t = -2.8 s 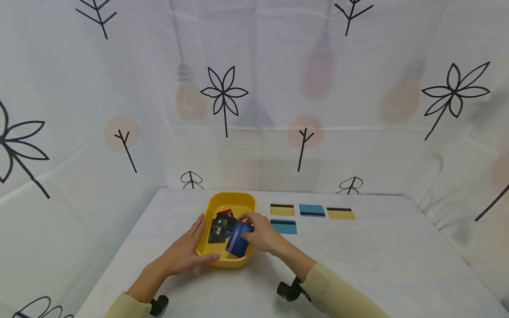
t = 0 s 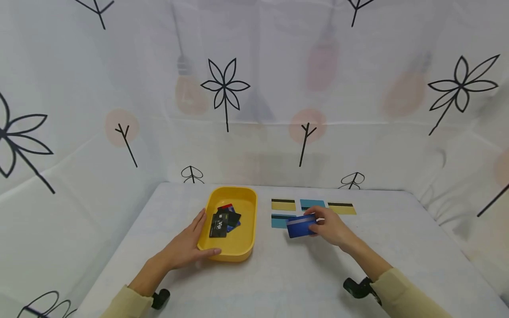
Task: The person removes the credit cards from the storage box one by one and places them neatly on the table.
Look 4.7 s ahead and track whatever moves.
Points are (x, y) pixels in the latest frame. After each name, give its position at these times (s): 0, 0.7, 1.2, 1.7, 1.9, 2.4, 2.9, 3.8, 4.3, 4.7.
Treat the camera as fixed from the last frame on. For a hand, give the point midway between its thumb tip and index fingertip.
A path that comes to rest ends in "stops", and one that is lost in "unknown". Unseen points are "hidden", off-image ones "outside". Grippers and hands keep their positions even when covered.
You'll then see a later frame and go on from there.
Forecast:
dark blue credit card: (301, 226) (317, 221) stops
right hand: (314, 223) (330, 219) (330, 218) (330, 220) (330, 220) (330, 220) (330, 222) (326, 217) (310, 215) (298, 215)

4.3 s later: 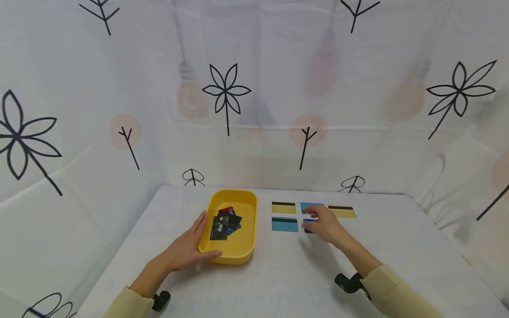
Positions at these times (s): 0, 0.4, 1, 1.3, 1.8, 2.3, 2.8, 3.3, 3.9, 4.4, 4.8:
right hand: (310, 219) (298, 218) (276, 218) (266, 219) (252, 223) (235, 226) (226, 226) (226, 222) (226, 227) (227, 231) (228, 226)

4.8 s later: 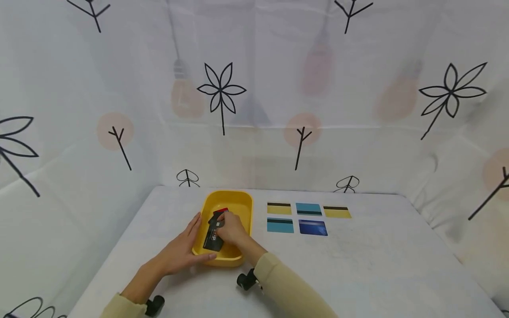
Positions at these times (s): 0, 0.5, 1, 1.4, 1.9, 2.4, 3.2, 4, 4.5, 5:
black VIP card: (215, 236) (217, 231) (222, 236) (227, 240) (236, 239) (243, 237) (266, 234) (317, 228) (334, 228) (344, 227)
right hand: (223, 227) (225, 222) (229, 225) (233, 229) (244, 229) (254, 228) (278, 227) (329, 223) (347, 224) (358, 222)

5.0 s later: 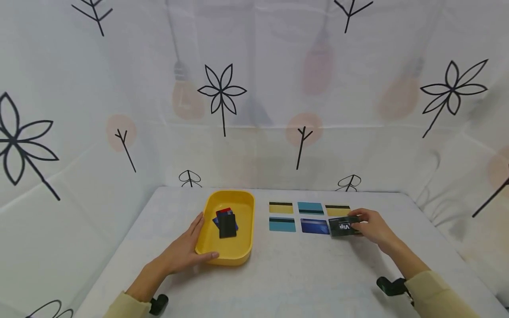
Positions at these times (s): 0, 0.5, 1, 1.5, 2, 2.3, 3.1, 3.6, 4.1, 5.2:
right hand: (360, 221) (360, 221) (359, 223) (359, 223) (359, 225) (359, 224) (350, 220) (324, 219) (302, 220) (256, 221)

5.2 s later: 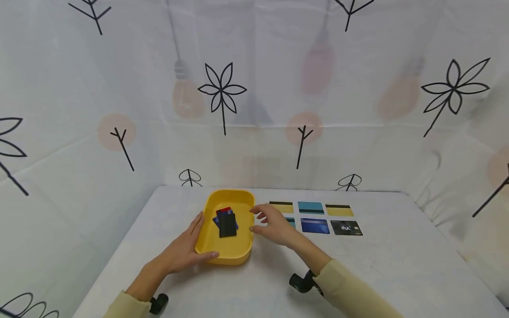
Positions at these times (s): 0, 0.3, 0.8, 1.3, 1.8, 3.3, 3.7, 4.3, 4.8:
plain black card: (227, 225) (227, 225) (227, 225) (225, 226) (225, 226) (232, 233) (237, 235) (245, 235) (251, 236)
right hand: (256, 221) (247, 220) (232, 222) (231, 223) (231, 226) (237, 223) (243, 225) (254, 226) (263, 231)

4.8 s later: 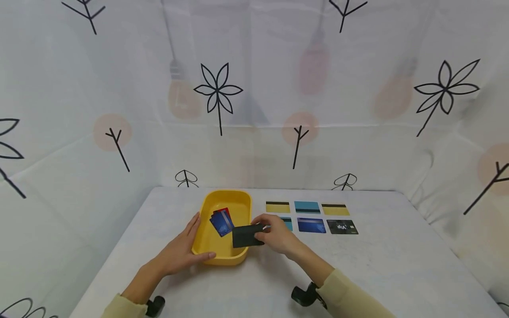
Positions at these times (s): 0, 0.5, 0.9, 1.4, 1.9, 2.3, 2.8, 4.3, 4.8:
plain black card: (248, 236) (268, 234) (281, 236) (281, 239) (281, 239) stops
right hand: (259, 231) (280, 230) (293, 233) (294, 236) (292, 237) (291, 238) (292, 239) (286, 235) (262, 225)

